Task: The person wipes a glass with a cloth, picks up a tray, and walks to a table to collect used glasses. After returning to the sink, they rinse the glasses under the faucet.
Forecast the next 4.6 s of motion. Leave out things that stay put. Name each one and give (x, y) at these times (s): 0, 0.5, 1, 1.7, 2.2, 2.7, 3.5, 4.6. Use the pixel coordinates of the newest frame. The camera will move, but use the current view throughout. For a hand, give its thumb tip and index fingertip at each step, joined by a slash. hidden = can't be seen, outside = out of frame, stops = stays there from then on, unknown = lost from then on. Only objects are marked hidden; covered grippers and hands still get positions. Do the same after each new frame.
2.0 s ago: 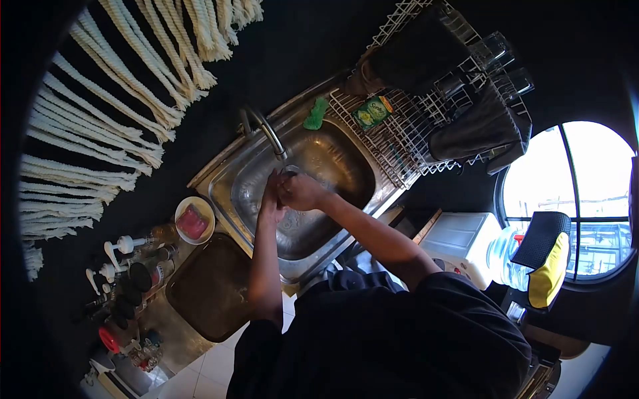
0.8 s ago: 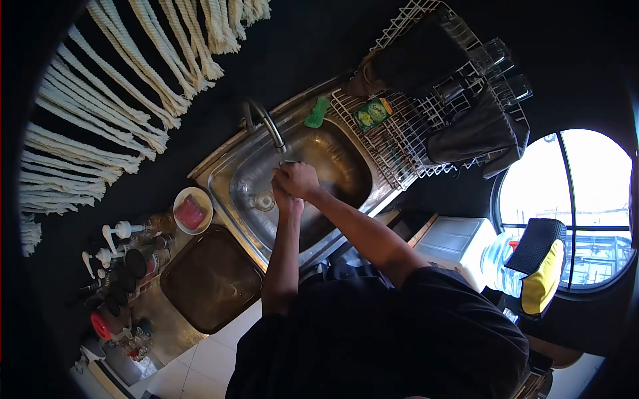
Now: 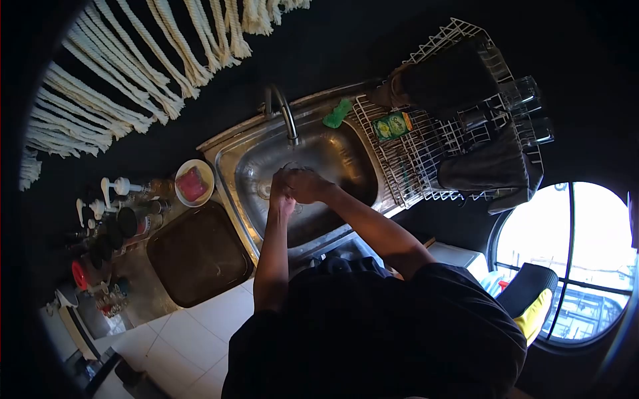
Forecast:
small clear glass: (289, 176) (293, 170) (299, 170) (301, 159) (312, 155) (292, 156) (292, 183) (299, 178)
left hand: (278, 171)/(291, 171) (277, 171)/(289, 169) (289, 164)/(289, 160) (280, 155)/(289, 146) (288, 139)/(290, 148) (274, 168)/(295, 158) (275, 187)/(295, 189) (299, 168)/(282, 168)
right hand: (290, 192)/(293, 190) (294, 190)/(300, 187) (292, 160)/(293, 171) (298, 154)/(293, 142) (314, 169)/(305, 150) (296, 178)/(284, 155) (280, 144)/(279, 149) (307, 159)/(304, 162)

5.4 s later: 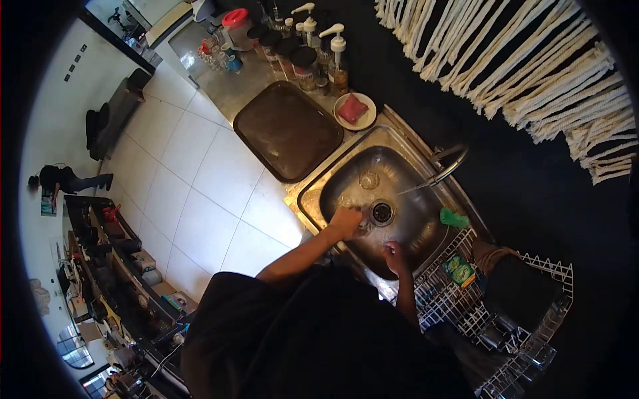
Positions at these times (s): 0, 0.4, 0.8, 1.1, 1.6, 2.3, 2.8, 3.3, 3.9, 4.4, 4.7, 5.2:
small clear glass: (359, 225) (315, 172) (266, 102) (275, 83) stops
small clear glass: (368, 180) (368, 180) (368, 180) (362, 197) (354, 210) (397, 195) (396, 196) (408, 203) (399, 194) (421, 195) (417, 209) (382, 209)
metal faucet handle: (438, 152) (438, 152) (438, 152) (438, 152) (438, 152) (438, 152) (438, 152) (438, 152) (438, 152) (438, 152) (438, 152) (448, 168)
left hand: (366, 234)/(365, 214) (322, 179)/(309, 163) (276, 103)/(266, 92) (283, 88)/(275, 77) (287, 150)/(283, 146) (404, 176)/(404, 191) (398, 177)/(398, 190) (402, 186)/(399, 203) (396, 180)/(402, 188) (411, 183)/(417, 190) (422, 191)/(416, 201) (393, 212)/(378, 203)
right hand: (381, 249)/(386, 243) (373, 226)/(380, 218) (359, 186)/(367, 182) (361, 197)/(364, 200) (349, 207)/(352, 209) (401, 192)/(400, 191) (400, 198)/(395, 196) (400, 195)/(398, 202) (408, 173)/(399, 189) (421, 196)/(418, 196) (420, 208)/(412, 210) (441, 161)/(437, 164)

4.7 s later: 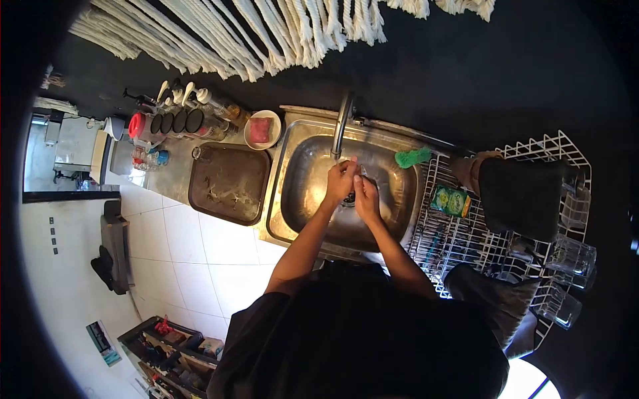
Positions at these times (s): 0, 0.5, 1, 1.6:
small clear glass: (356, 180) (331, 198) (325, 205) (335, 213)
metal faucet handle: (360, 122) (367, 118) (342, 117) (342, 117)
left hand: (352, 159)/(355, 171) (340, 195)/(326, 194) (342, 212)/(327, 199) (329, 207)/(338, 210)
right hand: (356, 177)/(354, 183) (356, 118)/(354, 123) (366, 180)/(363, 183) (336, 224)/(339, 216)

